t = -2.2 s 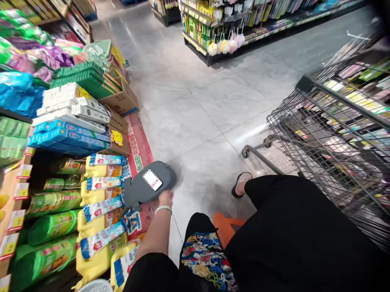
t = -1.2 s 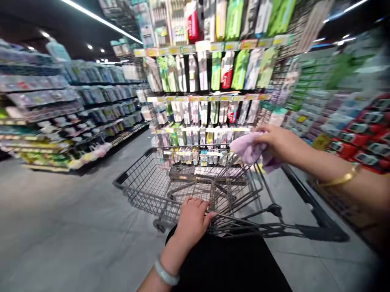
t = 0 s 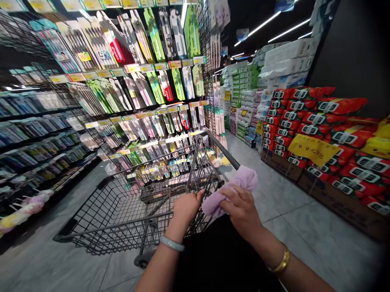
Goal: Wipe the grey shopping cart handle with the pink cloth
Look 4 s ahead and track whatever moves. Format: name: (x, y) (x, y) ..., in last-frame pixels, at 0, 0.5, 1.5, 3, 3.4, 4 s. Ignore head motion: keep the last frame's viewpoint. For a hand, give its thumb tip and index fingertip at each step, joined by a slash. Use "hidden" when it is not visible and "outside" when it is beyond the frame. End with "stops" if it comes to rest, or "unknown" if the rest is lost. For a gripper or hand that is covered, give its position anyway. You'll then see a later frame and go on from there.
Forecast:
pink cloth: (229, 191) (233, 180) (206, 177) (214, 181) (215, 188) (194, 197)
grey wire shopping cart: (155, 199) (157, 194) (165, 194) (166, 196) (167, 200) (172, 195)
left hand: (203, 190)/(196, 204) (208, 180)/(204, 192) (188, 192)/(185, 196) (210, 180)/(212, 171) (212, 190)/(216, 182) (195, 196)/(196, 192)
right hand: (236, 200)/(224, 202) (235, 188)/(223, 187) (215, 182)/(206, 174) (217, 178)/(219, 181) (213, 176)/(214, 175) (210, 181)/(210, 180)

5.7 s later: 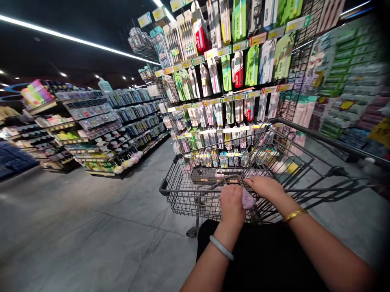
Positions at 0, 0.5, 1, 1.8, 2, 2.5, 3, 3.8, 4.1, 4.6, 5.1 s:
pink cloth: (246, 199) (234, 197) (217, 198) (191, 196) (200, 197) (190, 197) (191, 206) (190, 200) (195, 201) (199, 203) (210, 198)
grey wire shopping cart: (241, 180) (242, 178) (236, 176) (236, 174) (235, 173) (235, 174) (234, 175) (234, 175) (233, 176) (235, 175) (238, 174)
left hand: (239, 197)/(242, 188) (228, 198)/(233, 190) (208, 200)/(212, 188) (186, 195)/(190, 187) (198, 198)/(202, 189) (187, 200)/(192, 192) (189, 209)/(190, 200) (193, 201)/(188, 195) (196, 202)/(192, 197) (202, 201)/(199, 199) (207, 194)/(207, 189)
right hand: (246, 179)/(252, 185) (236, 179)/(239, 184) (221, 182)/(226, 188) (222, 182)/(228, 189) (207, 184)/(212, 190) (194, 190)/(205, 193) (196, 190)/(206, 192) (196, 189)/(206, 192) (196, 190)/(206, 192) (200, 204)/(196, 196) (214, 209)/(207, 204)

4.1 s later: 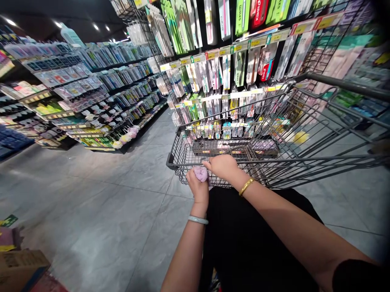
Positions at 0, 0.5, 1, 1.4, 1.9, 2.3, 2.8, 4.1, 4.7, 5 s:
pink cloth: (201, 174) (206, 175) (218, 171) (231, 174) (238, 176) (246, 178) (259, 175) (275, 169) (288, 168) (292, 172)
left hand: (203, 174)/(199, 169) (210, 174)/(205, 172) (217, 167)/(216, 162) (228, 163)/(226, 161) (227, 163)/(225, 162) (226, 160)/(223, 163) (278, 153)/(262, 157) (260, 153)/(249, 163) stops
right hand: (203, 163)/(213, 165) (209, 177)/(204, 170) (222, 180)/(215, 176) (231, 182)/(226, 181) (239, 182)/(234, 183) (249, 183)/(242, 184) (260, 179)/(253, 178) (287, 182)/(274, 175) (299, 179)/(286, 173) (304, 184)/(292, 178)

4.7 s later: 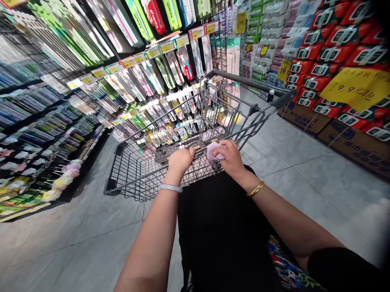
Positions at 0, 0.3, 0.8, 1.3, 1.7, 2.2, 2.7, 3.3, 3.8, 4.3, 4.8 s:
pink cloth: (214, 152) (219, 154) (227, 144) (232, 142) (238, 138) (251, 126) (252, 134) (234, 157) (234, 152) (234, 139) (226, 137)
grey wire shopping cart: (186, 146) (186, 147) (183, 146) (181, 145) (180, 144) (177, 147) (185, 147) (187, 146) (188, 141) (186, 141) (184, 143)
left hand: (192, 150)/(191, 160) (192, 149)/(190, 159) (217, 136)/(211, 147) (212, 140)/(210, 149) (211, 139)/(209, 150) (211, 140)/(207, 150) (224, 134)/(216, 144) (228, 132)/(223, 143) (229, 133)/(222, 141) (225, 134)/(221, 138) (197, 145)/(194, 155)
right hand: (223, 157)/(214, 157) (229, 159)/(219, 159) (234, 152)/(226, 150) (239, 150)/(231, 148) (245, 149)/(237, 146) (257, 140)/(250, 136) (258, 143)/(253, 140) (241, 160)/(235, 156) (239, 158)/(233, 153) (239, 150)/(232, 146) (232, 148)/(225, 145)

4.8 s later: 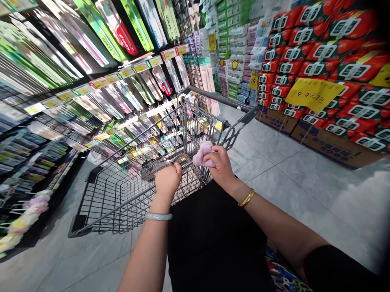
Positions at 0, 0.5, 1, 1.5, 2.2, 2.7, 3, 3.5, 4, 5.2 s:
pink cloth: (204, 154) (190, 165) (188, 173) (190, 179) (179, 175) (180, 192) (180, 182) (181, 177) (183, 174) (180, 155)
grey wire shopping cart: (163, 165) (163, 166) (160, 168) (157, 171) (157, 167) (154, 167) (154, 167) (157, 166) (160, 158) (164, 138)
left hand: (177, 164)/(176, 175) (177, 169)/(177, 174) (178, 169)/(178, 171) (175, 168)/(176, 174) (164, 175)/(169, 179) (189, 190)/(174, 171) (178, 184)/(175, 170) (179, 182)/(177, 170) (179, 176)/(181, 164) (163, 170)/(170, 171)
right hand: (212, 165)/(204, 163) (199, 173)/(190, 173) (198, 181)/(187, 182) (198, 184)/(186, 186) (189, 183)/(177, 185) (182, 182)/(175, 178) (187, 166)/(184, 163) (189, 164)/(191, 162) (199, 154)/(202, 153) (184, 150)/(182, 150)

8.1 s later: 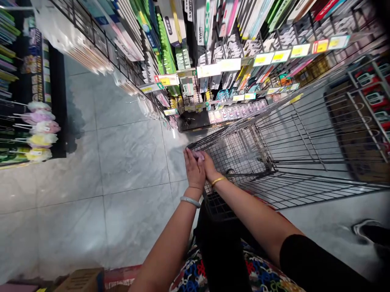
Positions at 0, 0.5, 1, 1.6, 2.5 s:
pink cloth: (206, 169) (199, 159) (194, 126) (215, 107) (262, 87)
grey wire shopping cart: (268, 152) (259, 148) (264, 145) (259, 142) (266, 143)
left hand: (199, 160)/(188, 149) (199, 154)/(187, 143) (193, 147)/(184, 135) (187, 141)/(180, 124) (215, 120)/(209, 113)

